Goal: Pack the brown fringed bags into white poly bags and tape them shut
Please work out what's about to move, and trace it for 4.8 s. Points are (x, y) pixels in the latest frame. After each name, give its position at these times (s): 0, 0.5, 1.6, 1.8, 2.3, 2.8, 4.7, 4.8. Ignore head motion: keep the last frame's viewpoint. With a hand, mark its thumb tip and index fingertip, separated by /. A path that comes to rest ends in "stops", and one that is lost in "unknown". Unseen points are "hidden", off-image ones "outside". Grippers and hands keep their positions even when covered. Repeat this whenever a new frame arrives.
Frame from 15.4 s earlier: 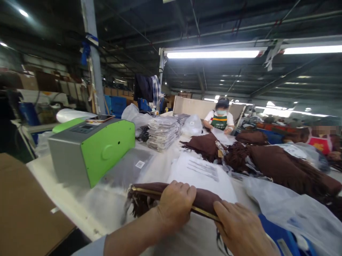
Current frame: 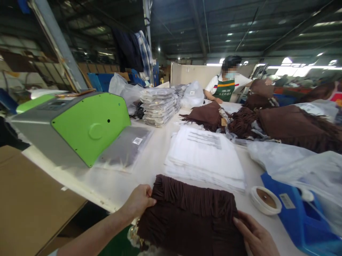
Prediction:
brown fringed bag: (190, 220) (195, 208) (195, 208) (195, 208) (195, 208) (195, 208) (192, 216) (192, 217)
left hand: (152, 201)/(151, 198) (166, 178)/(163, 173) (189, 165)/(189, 158) (191, 166)/(189, 159) (199, 156)/(196, 157) (177, 148)/(179, 151) (171, 160)/(170, 164) (170, 160)/(170, 166)
right hand: (233, 215)/(230, 211) (249, 195)/(247, 188) (208, 167)/(206, 162) (214, 167)/(208, 169) (210, 162)/(215, 162) (231, 167)/(224, 168) (241, 185)/(236, 194) (241, 185)/(236, 196)

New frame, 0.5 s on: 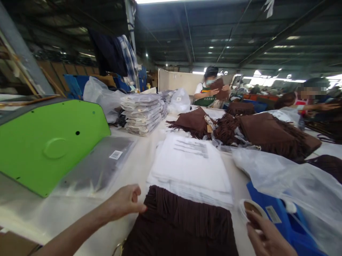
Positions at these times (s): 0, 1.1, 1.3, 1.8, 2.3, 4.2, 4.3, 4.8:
brown fringed bag: (183, 231) (183, 231) (183, 231) (183, 231) (183, 231) (180, 241) (180, 242) (181, 247)
white poly bag: (190, 162) (190, 162) (190, 162) (190, 157) (190, 159) (190, 168) stops
left hand: (146, 202)/(143, 196) (175, 180)/(175, 172) (177, 181)/(175, 172) (185, 169)/(182, 171) (161, 161)/(163, 165) (153, 179)/(153, 182) (152, 179)/(153, 184) (150, 180)/(148, 192)
right hand: (237, 215)/(234, 204) (195, 181)/(193, 174) (201, 181)/(195, 183) (196, 175)/(202, 175) (218, 180)/(211, 181) (229, 202)/(224, 212) (228, 203)/(224, 214) (229, 206)/(224, 216)

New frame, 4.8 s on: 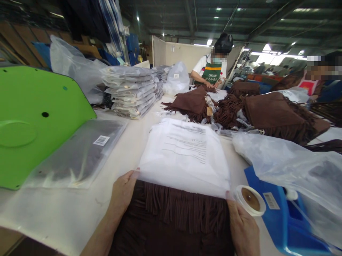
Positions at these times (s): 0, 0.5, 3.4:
brown fringed bag: (175, 226) (171, 227) (173, 248)
white poly bag: (186, 156) (183, 160) (179, 187)
left hand: (139, 169)/(138, 181) (134, 177)/(138, 180) (112, 234)/(120, 228)
right hand: (227, 195)/(220, 202) (228, 204)/(222, 202) unknown

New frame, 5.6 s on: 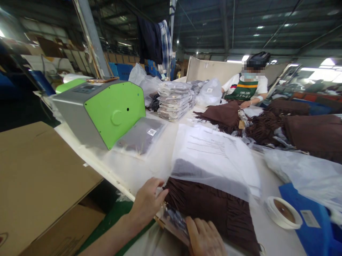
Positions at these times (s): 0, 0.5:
brown fringed bag: (211, 210) (210, 201)
left hand: (166, 191)/(165, 190) (196, 183)/(202, 177)

